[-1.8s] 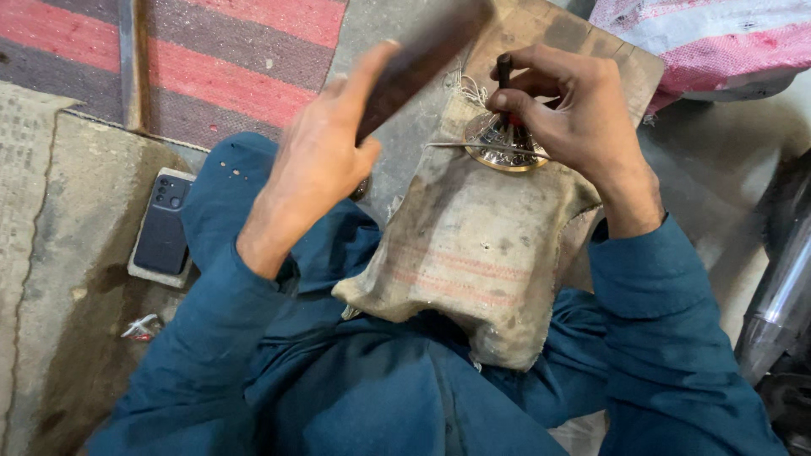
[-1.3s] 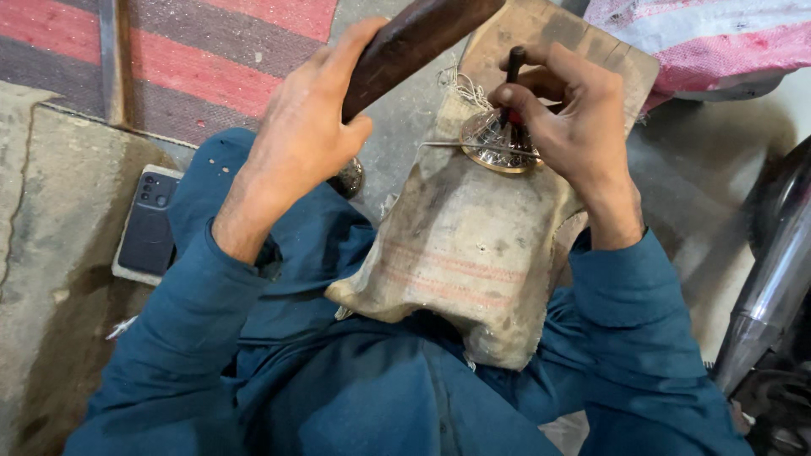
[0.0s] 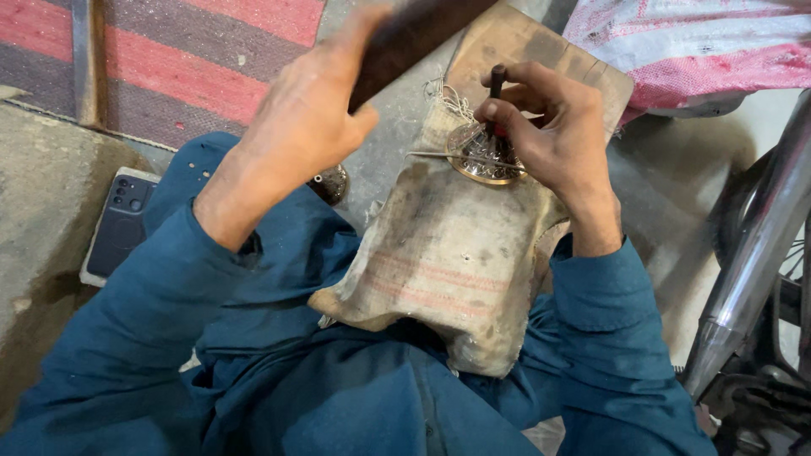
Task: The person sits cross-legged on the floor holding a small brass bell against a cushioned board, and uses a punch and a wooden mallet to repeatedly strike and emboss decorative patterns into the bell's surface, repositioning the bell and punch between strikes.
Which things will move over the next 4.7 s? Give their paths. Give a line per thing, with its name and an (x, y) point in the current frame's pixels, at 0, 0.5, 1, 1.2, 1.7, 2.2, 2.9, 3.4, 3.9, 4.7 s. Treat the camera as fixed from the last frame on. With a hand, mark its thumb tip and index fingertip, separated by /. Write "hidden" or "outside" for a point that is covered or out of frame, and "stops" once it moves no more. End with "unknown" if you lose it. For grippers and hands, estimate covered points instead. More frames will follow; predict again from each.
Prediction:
dark wooden mallet: (393, 53) (394, 61) (380, 70) (407, 94) (380, 74) (401, 66) (412, 38) (400, 53) (407, 56) (408, 72)
left hand: (371, 105)/outside (356, 100)/(390, 16) (384, 130)/(340, 25) (377, 157)/(376, 83) (335, 114)/(375, 30) (346, 102)/(394, 19) (369, 93)/outside (346, 77)/(403, 8) (364, 111)/(374, 26) (337, 107)/(401, 26)
right hand: (493, 105)/(495, 79) (492, 106)/(495, 76) (501, 108)/(498, 85) (495, 115)/(494, 88) (492, 109)/(495, 78) (490, 113)/(490, 84) (488, 114)/(488, 80) (487, 119)/(484, 84) (503, 111)/(496, 86) (492, 124)/(484, 100)

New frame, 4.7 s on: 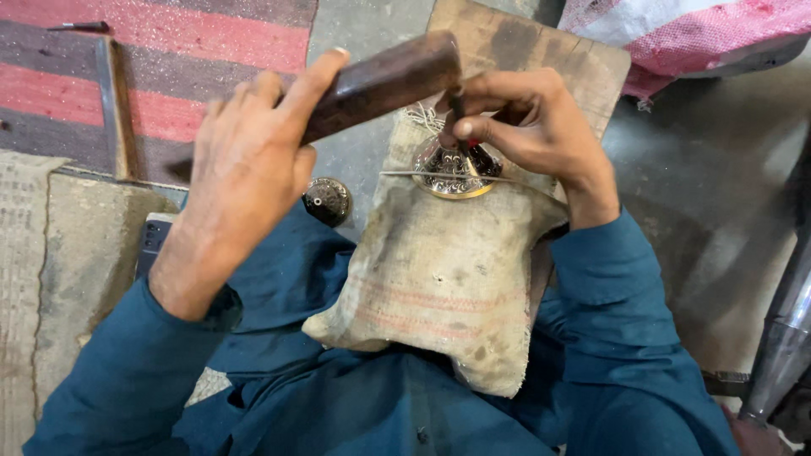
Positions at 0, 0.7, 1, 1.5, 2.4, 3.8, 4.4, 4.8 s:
dark wooden mallet: (340, 101) (341, 91) (348, 61) (336, 77) (351, 36) (293, 243) (293, 243) (333, 197)
dark metal punch: (459, 124) (459, 125) (459, 118) (460, 119) (460, 120) (616, 161) (491, 118) (478, 114)
embossed brass bell: (455, 168) (455, 168) (455, 168) (455, 168) (455, 168) (484, 158) (457, 166) (457, 166)
left hand: (297, 141)/(333, 54) (299, 122)/(331, 36) (315, 121)/(329, 27) (292, 101)/(338, 28) (316, 102)/outside (501, 195)/(484, 106) (358, 205)/(353, 133) (328, 247)/(324, 201)
right hand: (460, 131)/(449, 107) (455, 127)/(449, 98) (455, 125)/(450, 99) (458, 125)/(448, 101) (459, 124)/(446, 102) (612, 151)/(623, 128) (486, 126)/(488, 91) (475, 123)/(477, 84)

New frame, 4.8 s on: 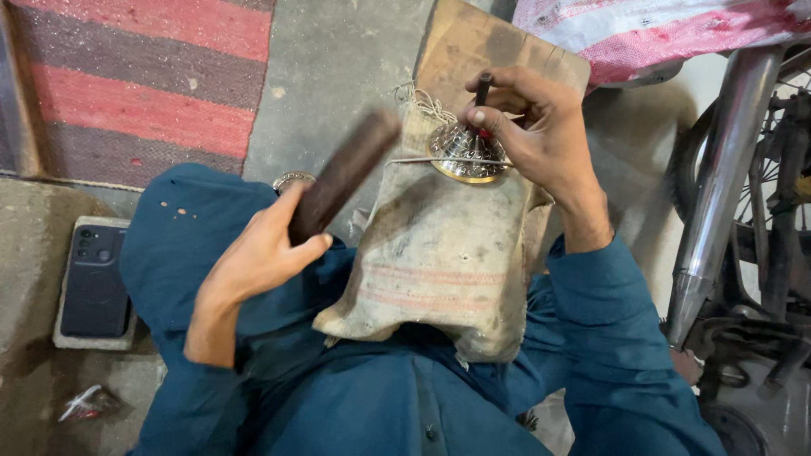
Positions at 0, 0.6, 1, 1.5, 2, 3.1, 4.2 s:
dark wooden mallet: (332, 187) (370, 64) (360, 67) (358, 79) (378, 55) (366, 83) (354, 65)
left hand: (324, 240)/(313, 193) (334, 133)/(356, 45) (329, 124)/(333, 42) (337, 120)/(360, 31) (340, 113)/(361, 36) (377, 146)/(352, 57) (336, 124)/(327, 38)

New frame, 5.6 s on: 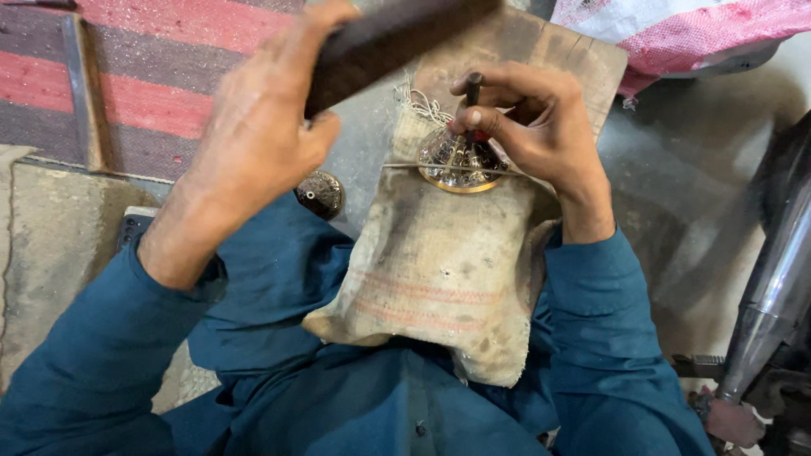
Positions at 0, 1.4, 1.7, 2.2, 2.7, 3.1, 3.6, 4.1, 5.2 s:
dark wooden mallet: (361, 61) (352, 69) (334, 54) (374, 77) (380, 52) (381, 49) (375, 62) (314, 152) (340, 212)
dark metal punch: (471, 109) (466, 109) (462, 112) (460, 115) (462, 113) (465, 113) (465, 114) (545, 78) (592, 146)
left hand: (319, 107)/(348, 21) (290, 130)/(309, 42) (316, 124)/(302, 25) (314, 116)/(340, 16) (315, 107)/(343, 13) (310, 101)/(349, 12) (322, 98)/outside (280, 195)/(293, 125) (455, 198)/(522, 89)
right hand: (467, 117)/(463, 87) (462, 118)/(453, 91) (460, 120)/(451, 91) (459, 122)/(448, 85) (462, 120)/(453, 86) (463, 121)/(455, 92) (464, 123)/(453, 93) (548, 76)/(546, 48) (594, 146)/(604, 127)

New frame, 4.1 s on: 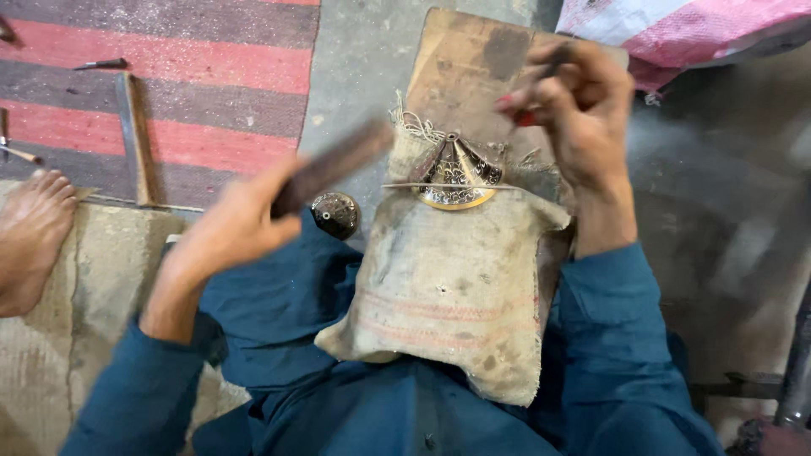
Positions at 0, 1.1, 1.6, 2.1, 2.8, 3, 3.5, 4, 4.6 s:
dark wooden mallet: (317, 177) (342, 233) (340, 233) (348, 138) (319, 131) (320, 121) (321, 128) (316, 112) (326, 105)
dark metal punch: (539, 86) (593, 151) (469, 127) (468, 122) (470, 123) (467, 123) (463, 127) (470, 122) (469, 122)
left hand: (292, 219)/(301, 153) (449, 214)/(505, 103) (340, 268)/(334, 232) (343, 191)/(332, 136) (323, 175)/(312, 103) (324, 170)/(306, 100) (323, 162)/(327, 92) (322, 150)/(314, 80) (330, 145)/(322, 75)
right hand: (541, 84)/(537, 57) (595, 151)/(605, 131) (467, 135)/(461, 97) (465, 127)/(463, 98) (463, 124)/(459, 95) (465, 124)/(462, 94) (459, 126)/(456, 93) (469, 124)/(463, 94) (466, 125)/(463, 98)

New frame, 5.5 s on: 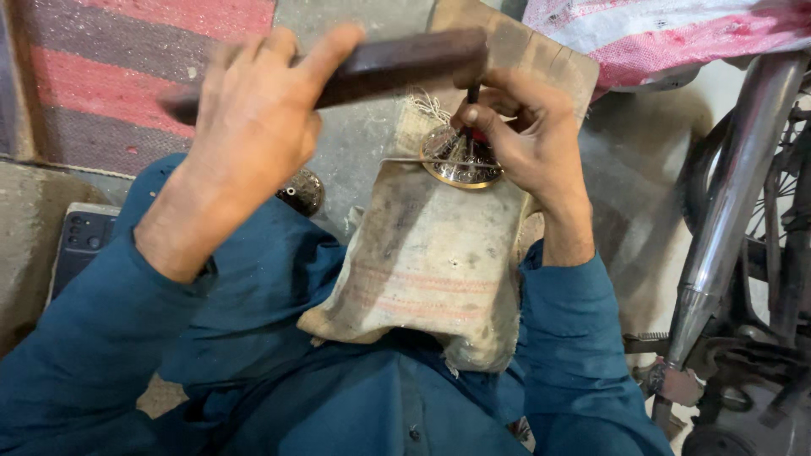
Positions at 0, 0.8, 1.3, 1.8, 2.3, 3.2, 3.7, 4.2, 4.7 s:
dark wooden mallet: (348, 76) (347, 98) (351, 101) (321, 66) (358, 58) (355, 65) (374, 39) (315, 76) (369, 65)
left hand: (304, 101)/(350, 34) (331, 168)/(321, 101) (316, 148)/(334, 67) (322, 126)/(316, 23) (327, 116)/(361, 10) (307, 97)/(359, 18) (334, 96)/outside (369, 150)/(343, 72) (340, 136)/(349, 33)
right hand: (468, 109)/(469, 75) (469, 116)/(465, 91) (462, 125)/(454, 96) (462, 116)/(460, 83) (463, 112)/(464, 77) (465, 113)/(459, 86) (464, 117)/(460, 89) (471, 112)/(464, 85) (465, 122)/(457, 96)

